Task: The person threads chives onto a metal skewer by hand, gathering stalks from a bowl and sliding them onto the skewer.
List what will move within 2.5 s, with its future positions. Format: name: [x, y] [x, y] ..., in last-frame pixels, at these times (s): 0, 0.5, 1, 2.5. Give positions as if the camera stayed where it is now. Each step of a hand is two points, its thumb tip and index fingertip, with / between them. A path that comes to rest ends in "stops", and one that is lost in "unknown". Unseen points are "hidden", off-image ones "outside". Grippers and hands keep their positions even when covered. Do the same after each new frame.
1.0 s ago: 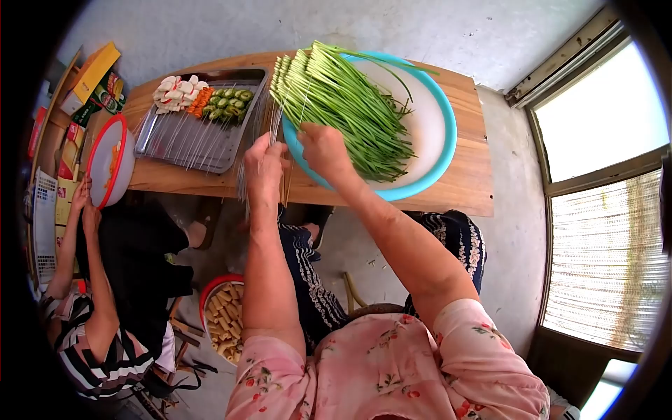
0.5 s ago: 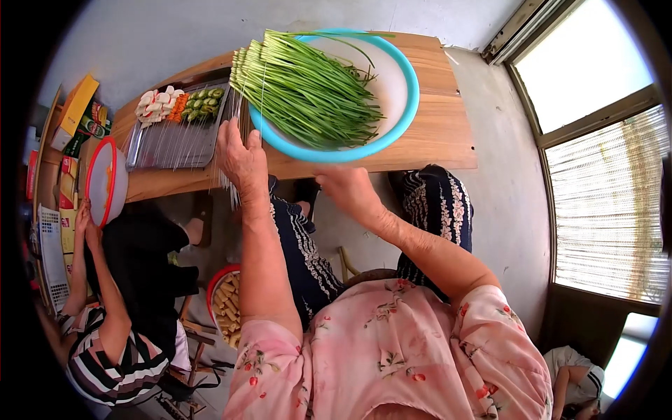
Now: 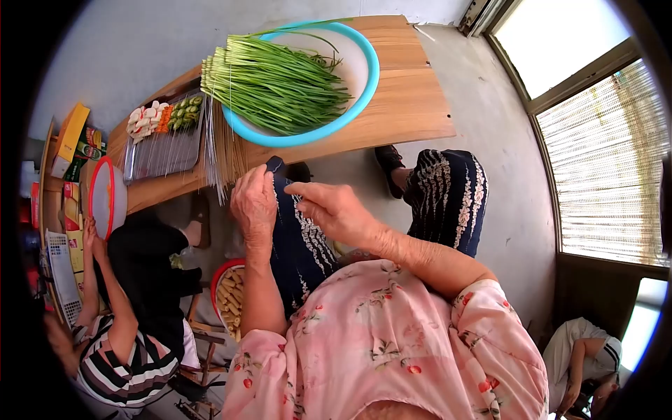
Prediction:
thin metal skewer: [268, 173] [245, 138] [240, 136] [237, 140]
left hand: [268, 174]/[262, 166] [267, 155]/[262, 150] [255, 156]/[250, 150] [263, 156]/[259, 150]
right hand: [302, 209]/[292, 190] outside outside [321, 120]/[324, 119]

